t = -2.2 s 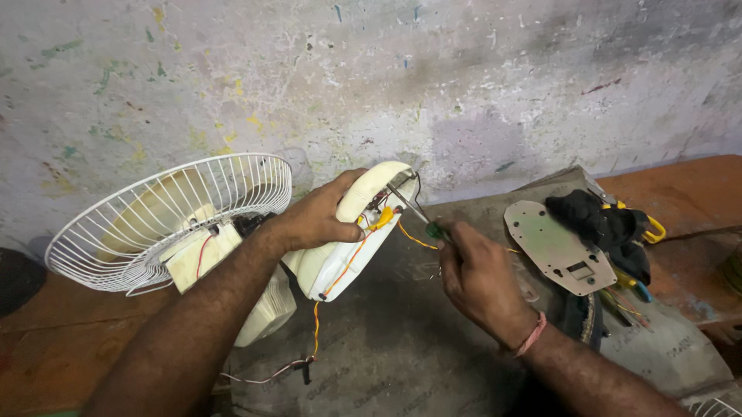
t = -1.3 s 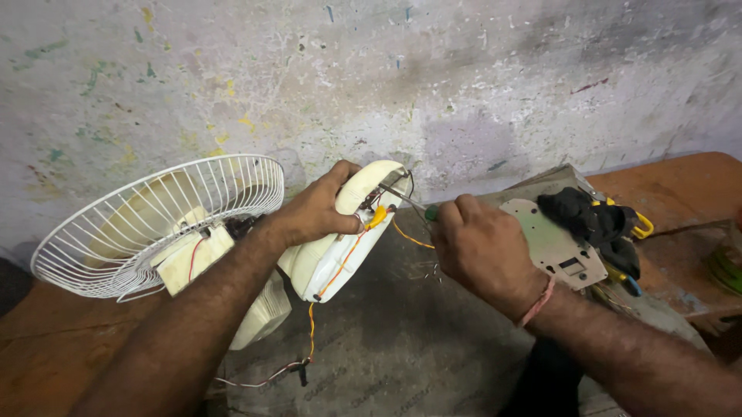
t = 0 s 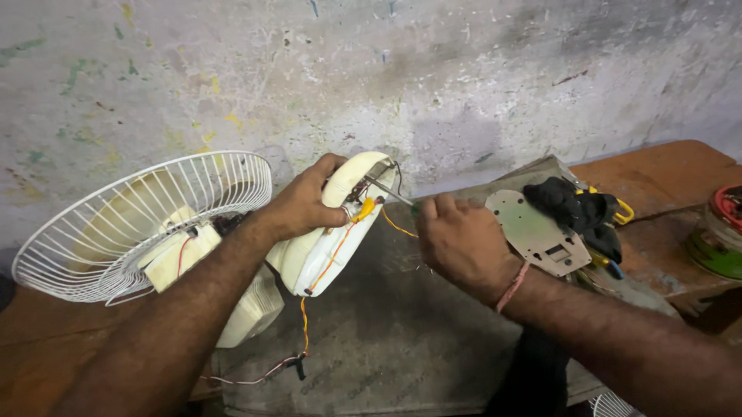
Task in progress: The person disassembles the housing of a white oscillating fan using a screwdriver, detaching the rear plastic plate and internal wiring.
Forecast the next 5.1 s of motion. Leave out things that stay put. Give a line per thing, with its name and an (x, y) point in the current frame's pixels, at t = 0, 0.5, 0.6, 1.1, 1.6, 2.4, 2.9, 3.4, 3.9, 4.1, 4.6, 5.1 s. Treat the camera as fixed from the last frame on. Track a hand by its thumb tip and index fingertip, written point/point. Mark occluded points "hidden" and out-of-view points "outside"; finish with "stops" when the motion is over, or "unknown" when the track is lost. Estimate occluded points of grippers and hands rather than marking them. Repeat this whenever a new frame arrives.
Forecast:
green-handled screwdriver: (416, 208) (416, 202) (417, 203) (417, 206) (452, 217) (468, 253) hidden hidden hidden hidden hidden hidden
flat metal file: hidden hidden hidden hidden (438, 202) (438, 202) (443, 212) (394, 200) (380, 186) stops
right hand: (430, 224)/(434, 210) (433, 226)/(430, 205) (432, 226)/(433, 210) (415, 217)/(428, 214) (450, 222)/(460, 218) (485, 251)/(487, 251) (452, 230)/(456, 216) (404, 218)/(397, 193) (398, 204)/(385, 175) (395, 204)/(385, 176) (401, 204)/(388, 176) (401, 206)/(390, 177)

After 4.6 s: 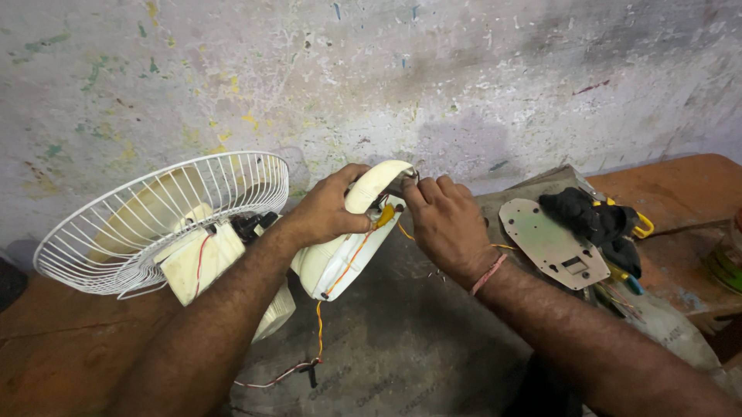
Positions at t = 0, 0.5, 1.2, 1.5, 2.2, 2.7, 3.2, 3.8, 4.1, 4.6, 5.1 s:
flat metal file: (399, 188) (398, 187) (398, 187) (396, 188) (409, 191) (418, 194) (524, 264) stops
left hand: (371, 225)/(374, 174) (370, 225)/(374, 174) (371, 227)/(374, 174) (371, 225)/(376, 176) (371, 227)/(380, 179) (366, 224)/(374, 173) (375, 223)/(377, 170) (361, 172)/(366, 177) (362, 181)/(375, 177) (364, 180)/(373, 184) (364, 179)/(368, 188)
right hand: (418, 207)/(406, 179) (418, 209)/(409, 180) (417, 207)/(408, 181) (413, 207)/(410, 177) (397, 201)/(398, 194) (419, 200)/(417, 190) (405, 222)/(391, 227) (387, 225)/(369, 228) stops

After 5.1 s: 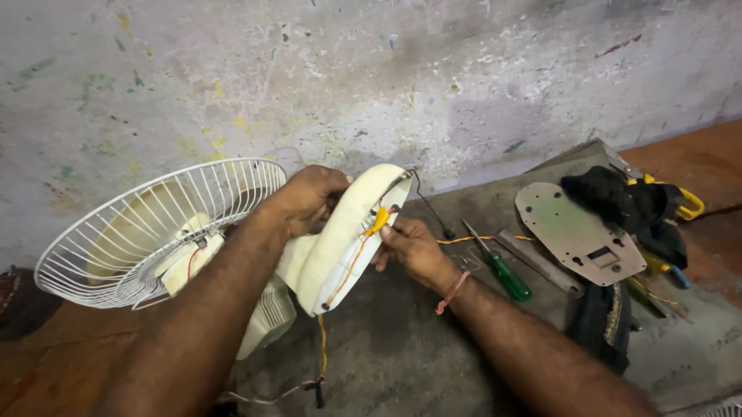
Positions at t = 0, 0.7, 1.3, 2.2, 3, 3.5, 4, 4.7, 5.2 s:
white oscillating fan: (221, 239) (226, 238) (228, 240) (227, 239) (232, 247) stops
left hand: (353, 181)/(359, 191) (342, 199)/(360, 185) (355, 194)/(369, 188) (350, 201)/(366, 191) (359, 244)/(362, 179) stops
right hand: (384, 229)/(369, 235) (386, 228)/(372, 232) (386, 231)/(374, 236) (385, 231)/(373, 237) (405, 158)/(393, 165) (415, 151)/(416, 164) (418, 149)/(423, 160) (425, 144)/(426, 157) (416, 158)/(423, 169)

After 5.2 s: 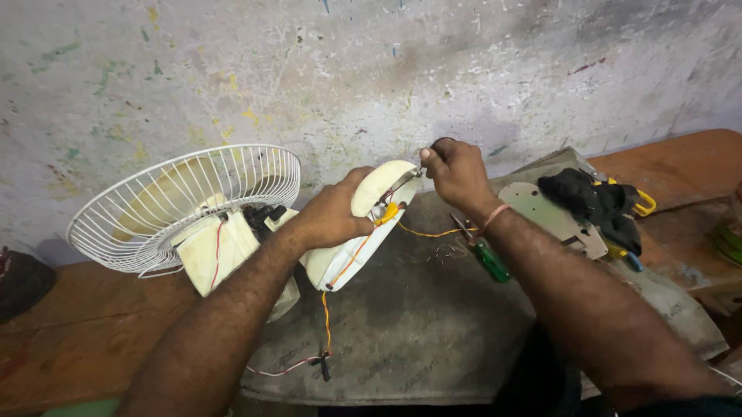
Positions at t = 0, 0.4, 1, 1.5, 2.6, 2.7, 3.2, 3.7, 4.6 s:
green-handled screwdriver: (481, 250) (481, 250) (479, 242) (453, 227) (478, 223) (516, 234) (513, 261) stops
flat metal file: (529, 252) (529, 252) (529, 252) (529, 252) (529, 252) (529, 252) (494, 234) (418, 187) (523, 253)
left hand: (369, 228)/(372, 168) (368, 228)/(371, 169) (372, 227)/(373, 169) (373, 229)/(373, 169) (376, 229)/(372, 171) (374, 231)/(371, 169) (374, 229)/(374, 173) (374, 230)/(372, 173) (373, 243)/(374, 176)
right hand: (424, 150)/(428, 161) (431, 152)/(434, 163) (486, 256)/(485, 235) (460, 244)/(453, 225) (475, 232)/(476, 220) (512, 244)/(509, 229) (489, 260)/(483, 240) (436, 206)/(414, 181) (411, 262)/(419, 235)

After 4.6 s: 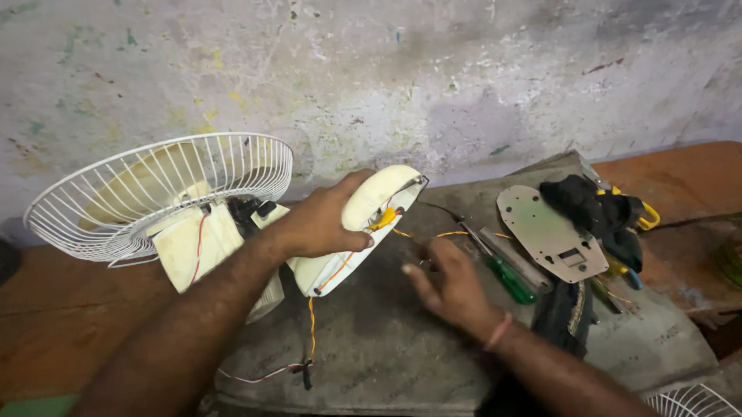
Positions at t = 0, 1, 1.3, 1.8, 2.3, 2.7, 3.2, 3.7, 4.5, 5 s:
white oscillating fan: (235, 219) (243, 218) (251, 218) (247, 220) (241, 208) (231, 209) (236, 223) (229, 230) (221, 230) (222, 229)
green-handled screwdriver: (497, 265) (497, 265) (497, 265) (497, 265) (497, 265) (497, 265) (507, 251) (507, 270) (417, 252) (418, 240)
left hand: (368, 245)/(372, 172) (346, 248)/(350, 180) (340, 263)/(315, 210) (322, 228)/(309, 198) (328, 198)/(313, 145) (332, 208)/(321, 164) (330, 213)/(327, 165) (333, 222)/(324, 169) (330, 222)/(329, 170) (331, 224)/(335, 177)
right hand: (406, 266)/(416, 238) (387, 237)/(390, 232) (364, 245)/(352, 230) (364, 227)/(346, 217) (356, 230)/(341, 224) (358, 227)/(347, 224) (510, 261)/(514, 248) (508, 293)/(513, 267) (431, 275)/(418, 257) (426, 264)/(410, 242)

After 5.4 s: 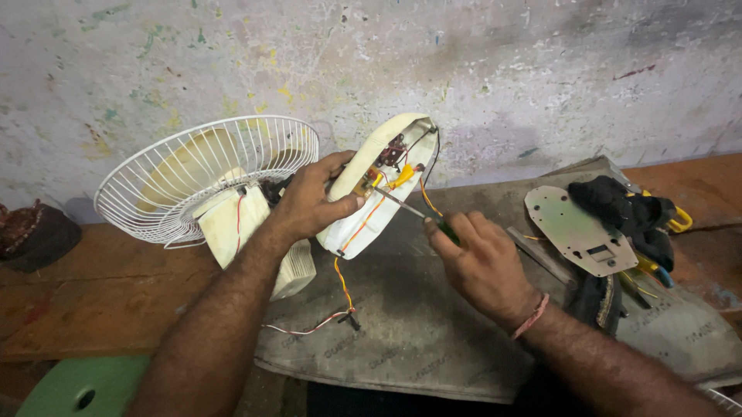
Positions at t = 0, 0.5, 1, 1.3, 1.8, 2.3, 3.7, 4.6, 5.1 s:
green-handled screwdriver: (441, 226) (430, 225) (426, 219) (433, 219) (433, 228) (423, 222) (417, 213) (505, 217) (497, 224)
right hand: (450, 245)/(432, 224) (442, 252)/(429, 230) (437, 240)/(431, 227) (436, 232)/(429, 219) (437, 243)/(437, 226) (427, 235)/(429, 222) (427, 239)/(434, 227) (495, 231)/(509, 210) (383, 207)/(406, 128)

